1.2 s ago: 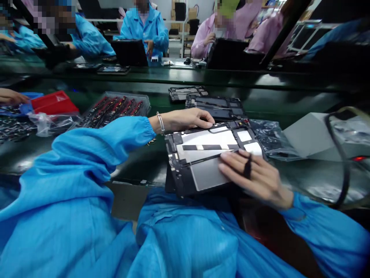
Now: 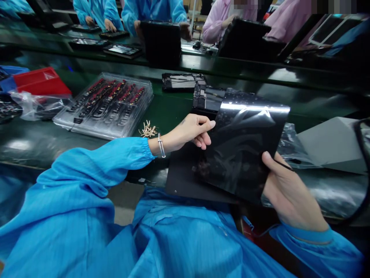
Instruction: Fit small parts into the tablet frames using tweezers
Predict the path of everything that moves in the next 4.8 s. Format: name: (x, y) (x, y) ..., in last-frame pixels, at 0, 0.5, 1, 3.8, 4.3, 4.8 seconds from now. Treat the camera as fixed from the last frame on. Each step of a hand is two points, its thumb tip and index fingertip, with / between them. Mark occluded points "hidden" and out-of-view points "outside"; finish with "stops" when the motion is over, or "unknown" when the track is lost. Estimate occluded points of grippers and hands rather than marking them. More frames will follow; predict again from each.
black tweezers: (283, 165) (311, 168) (231, 195) (346, 183) (326, 167) (320, 167)
tablet frame with screen: (243, 147) (217, 153) (214, 177) (264, 90) stops
left hand: (228, 119)/(208, 133) (227, 127)/(223, 120) (174, 143)/(174, 138) (215, 175)/(254, 156) (277, 165)/(285, 164) (274, 165)/(283, 166)
right hand: (262, 152)/(251, 142) (258, 180)/(259, 161) (224, 202)/(211, 191) (319, 172)/(320, 167) (306, 160)/(300, 158) (301, 161)/(294, 159)

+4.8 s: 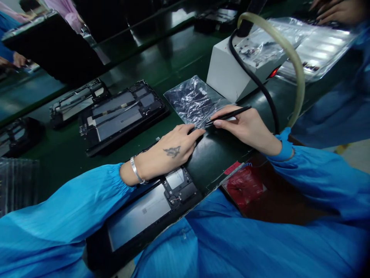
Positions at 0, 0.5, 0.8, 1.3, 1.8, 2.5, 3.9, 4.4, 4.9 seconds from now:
black tweezers: (228, 116) (332, 138) outside (302, 174) (121, 145) (127, 151) hidden hidden hidden
left hand: (196, 144)/(206, 134) (236, 137)/(246, 139) outside (300, 150)/(303, 137) (119, 177)/(128, 167) (122, 177)/(131, 170) outside/(19, 176) outside outside/(1, 205)
right hand: (213, 122)/(210, 120) (295, 136)/(293, 131) outside unknown

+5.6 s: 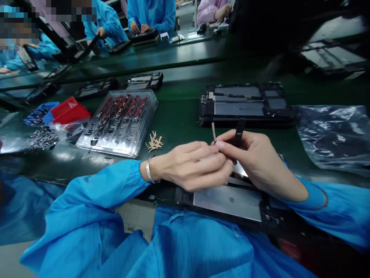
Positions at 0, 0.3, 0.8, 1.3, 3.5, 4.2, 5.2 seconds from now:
black tweezers: (239, 135) (237, 144) (231, 140) (237, 138) (258, 149) (255, 141) (267, 160)
thin black flex cable: (215, 144) (220, 159) (210, 143) (211, 143) (211, 169) (223, 132) (235, 157)
tan adhesive backing strip: (213, 131) (216, 131) (157, 132) hidden hidden hidden hidden
left hand: (225, 172)/(226, 163) (213, 146)/(207, 144) (154, 135)/(153, 141) (205, 132)/(208, 137) (180, 193)/(174, 181) (240, 131)/(239, 132) (212, 155)/(209, 162)
right hand: (213, 147)/(215, 147) (216, 146)/(213, 149) (213, 146)/(213, 149) (211, 144)/(213, 148) (225, 152)/(229, 157) (224, 142)/(226, 144) (253, 162)/(256, 166)

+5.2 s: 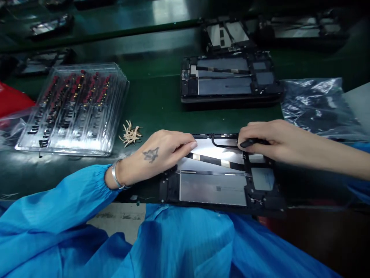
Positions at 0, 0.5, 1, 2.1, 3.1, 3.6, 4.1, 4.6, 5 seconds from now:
black tweezers: (253, 143) (250, 139) (248, 139) (247, 142) (273, 246) (251, 216) hidden outside (365, 157)
tablet frame with screen: (220, 172) (220, 172) (220, 172) (220, 172) (213, 172) (222, 176) hidden (322, 126) (268, 138)
thin black flex cable: (221, 143) (223, 141) (224, 141) (226, 142) (247, 143) (258, 143) hidden hidden hidden
left hand: (196, 144)/(194, 152) (203, 151)/(210, 144) (206, 151)/(210, 147) (199, 149)/(216, 142) (221, 133)/(226, 133) (239, 134)/(230, 130) unknown
right hand: (239, 146)/(242, 150) (235, 143)/(243, 150) (235, 143)/(241, 148) (239, 145)/(245, 150) (343, 237)/(238, 204) (228, 213)/(217, 210) unknown

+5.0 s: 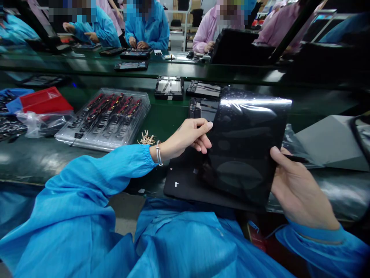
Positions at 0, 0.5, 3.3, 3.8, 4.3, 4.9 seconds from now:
black tweezers: (294, 158) hidden hidden outside (346, 176) (332, 168)
tablet frame with screen: (246, 148) (295, 88) (240, 90) stops
tablet frame with screen: (169, 86) (169, 86) hidden hidden (197, 170) (191, 179)
black foam pad: hidden hidden hidden hidden (230, 199) (219, 206)
left hand: (215, 123)/(207, 133) (226, 126)/(217, 121) unknown

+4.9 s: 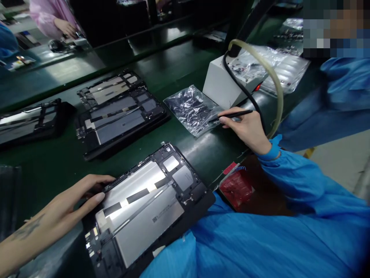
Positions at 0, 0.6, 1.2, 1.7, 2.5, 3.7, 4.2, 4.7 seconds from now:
black tweezers: (232, 115) outside outside (172, 160) (138, 156) hidden hidden hidden
tablet frame with screen: (145, 212) (159, 198) stops
black foam pad: (173, 236) hidden hidden (165, 257) stops
left hand: (100, 195)/(113, 179) (317, 129)/(308, 131) outside (120, 186)/(127, 173) (121, 188)/(132, 178) outside outside outside
right hand: (218, 118)/(219, 115) (352, 168)/(368, 165) outside (155, 175)/(157, 159) (127, 169)/(134, 168) unknown

